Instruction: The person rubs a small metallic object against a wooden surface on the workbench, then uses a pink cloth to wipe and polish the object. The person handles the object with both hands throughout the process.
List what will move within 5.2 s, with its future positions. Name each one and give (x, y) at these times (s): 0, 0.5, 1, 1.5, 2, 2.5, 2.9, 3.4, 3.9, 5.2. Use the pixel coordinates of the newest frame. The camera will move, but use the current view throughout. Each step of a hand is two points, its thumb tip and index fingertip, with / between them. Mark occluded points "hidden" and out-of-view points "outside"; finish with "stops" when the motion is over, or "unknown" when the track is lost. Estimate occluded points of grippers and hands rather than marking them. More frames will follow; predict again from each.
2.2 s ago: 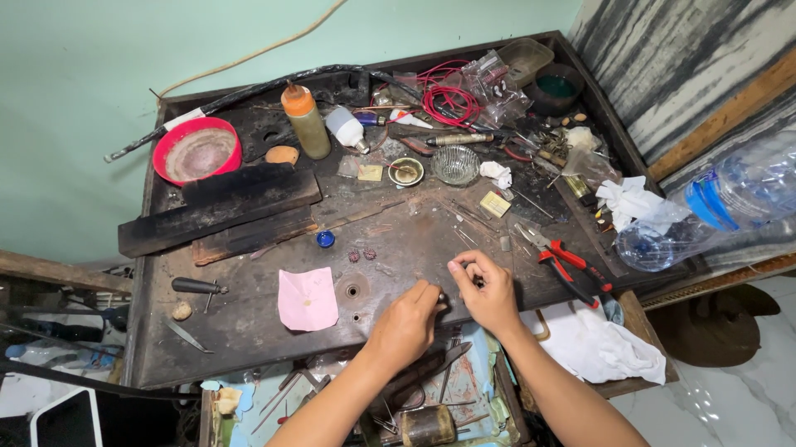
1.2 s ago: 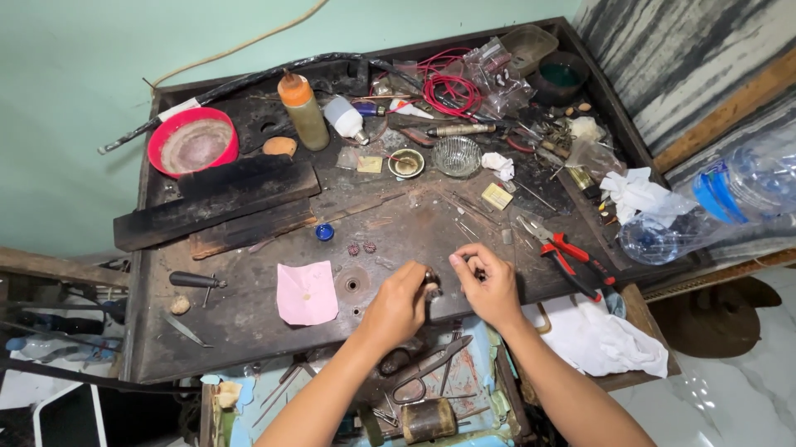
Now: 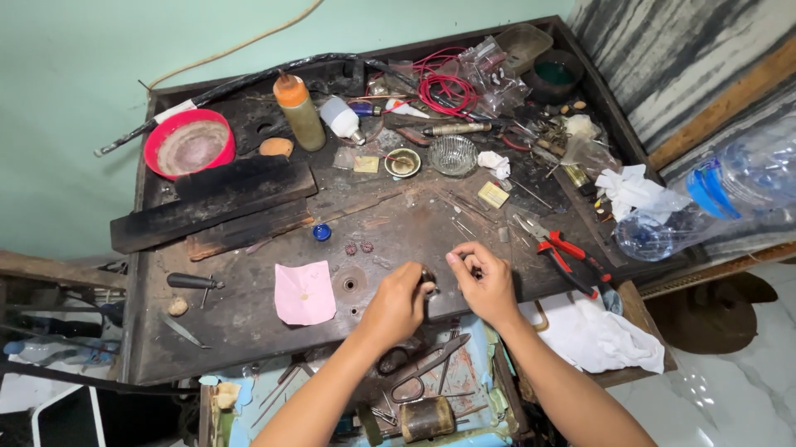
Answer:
short dark stick with shiny metal tip: (428, 278) (427, 281) (421, 282) (412, 279) (424, 286) (424, 287) (430, 288) (433, 285) (434, 275) (423, 277)

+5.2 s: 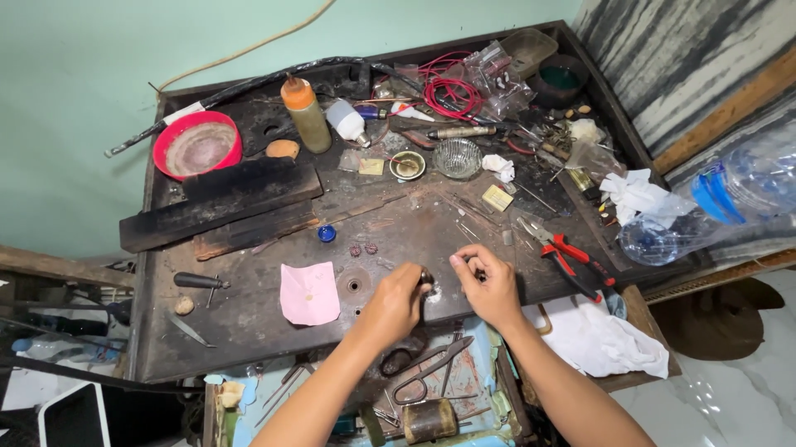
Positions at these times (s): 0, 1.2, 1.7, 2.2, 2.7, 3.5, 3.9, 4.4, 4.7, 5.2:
short dark stick with shiny metal tip: (427, 279) (437, 286) (421, 283) (428, 287) (408, 280) (408, 277) (420, 265) (436, 289) (411, 269) (437, 282)
thin metal rod tool: (480, 274) (477, 275) (481, 272) (483, 270) (482, 269) (483, 268) (480, 272) (484, 274) (484, 273) (476, 246)
left hand: (429, 289)/(427, 287) (439, 294)/(435, 293) (427, 292)/(424, 289) (434, 294)/(429, 294) (413, 278)/(417, 285) (407, 272)/(412, 279) (422, 266)/(418, 262) (432, 293)/(438, 284) (411, 267)/(411, 260) (412, 270)/(420, 270)
right hand: (454, 260)/(454, 262) (454, 257)/(455, 261) (466, 254)/(462, 260) (470, 253)/(466, 259) (469, 255)/(463, 262) (471, 253)/(465, 260) (466, 255)/(460, 263) (469, 253)/(460, 260) (469, 253)/(461, 261) (427, 291)/(429, 265)

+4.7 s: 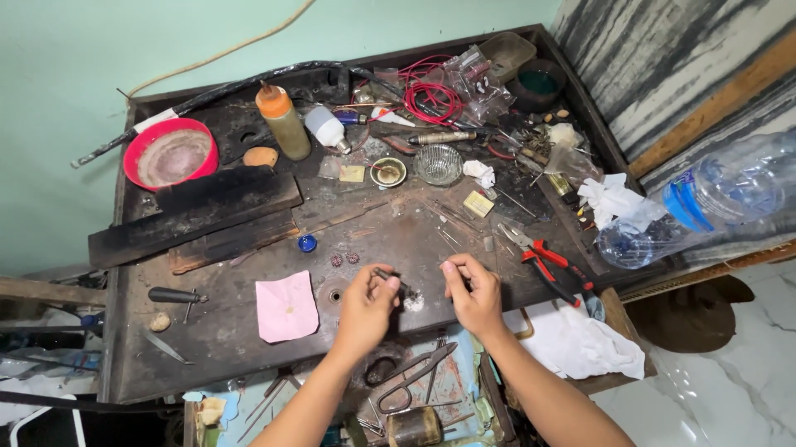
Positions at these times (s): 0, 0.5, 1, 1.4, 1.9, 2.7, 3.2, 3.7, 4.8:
short dark stick with shiny metal tip: (392, 281) (417, 293) (435, 296) (427, 291) (374, 296) (315, 284) (315, 281) (394, 239) (459, 225)
thin metal rod tool: (465, 281) (459, 256) stops
small olive-green brush block: (356, 433) (356, 433) (356, 433) (356, 433) (351, 427) (250, 315) (268, 294) (238, 312) (243, 331)
left hand: (392, 280)/(392, 271) (393, 282)/(401, 281) (371, 305)/(370, 294) (302, 388)/(305, 381) (361, 443)/(342, 422) (239, 334)/(232, 302) (253, 309)/(255, 296) (238, 320)/(228, 310) (246, 321)/(259, 341)
right hand: (449, 265)/(441, 272) (407, 306)/(409, 280) (406, 302)/(405, 290) (392, 305)/(389, 294) (340, 316)/(333, 307) (278, 305)/(278, 295) (283, 301)/(280, 293) (362, 250)/(361, 243) (439, 239)/(450, 231)

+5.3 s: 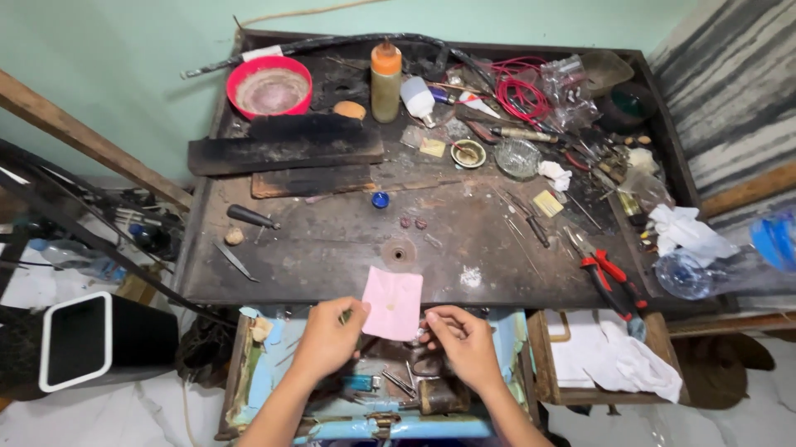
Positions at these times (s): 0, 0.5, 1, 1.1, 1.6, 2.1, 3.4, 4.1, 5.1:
pink cloth-like sheet: (392, 305) (448, 344) (454, 341) (456, 338) (462, 323) (472, 323) (475, 332) (424, 315) (417, 283)
small olive-green brush block: (345, 317) (410, 348) (400, 319) (401, 301) (490, 258) (494, 281) (477, 313) hidden hidden
left hand: (368, 304)/(368, 324) (426, 340)/(421, 362) (397, 333)/(402, 312) (403, 315)/(404, 289) (452, 267)/(466, 264) (473, 281)/(470, 284) (468, 327)/(463, 318) (395, 315)/(399, 309) (403, 284)/(402, 272)
right hand: (429, 318)/(423, 317) (471, 348)/(468, 347) (478, 342)/(476, 346) (480, 338)/(479, 342) (486, 312)/(486, 320) (492, 313)/(490, 320) (495, 328)/(493, 329) (449, 311)/(447, 310) (424, 285)/(426, 293)

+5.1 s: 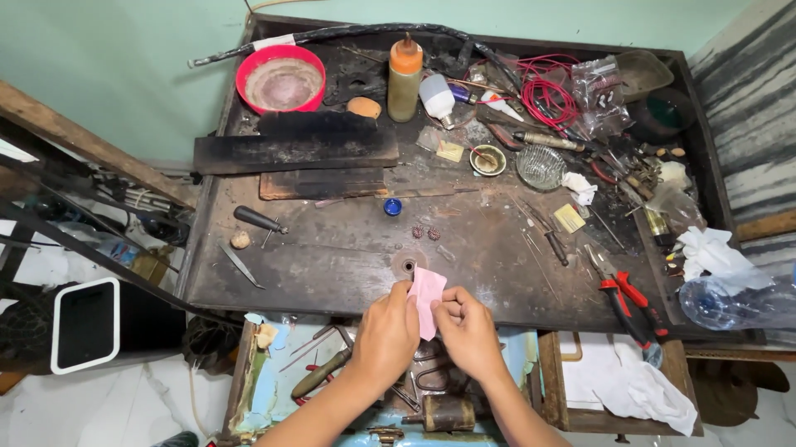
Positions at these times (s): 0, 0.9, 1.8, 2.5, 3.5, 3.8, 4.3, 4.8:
left hand: (413, 302)/(412, 288) (413, 306)/(416, 285) (391, 296)/(393, 285) (395, 299)/(398, 288) (410, 293)/(417, 292) (410, 301)/(414, 307) (408, 294)/(417, 304) (412, 290)/(423, 293)
right hand: (434, 303)/(436, 312) (435, 298)/(432, 306) (443, 296)/(441, 286) (441, 296)/(440, 287) (435, 303)/(430, 302) (433, 302)/(424, 303) (435, 299)/(424, 302) (435, 296)/(424, 296)

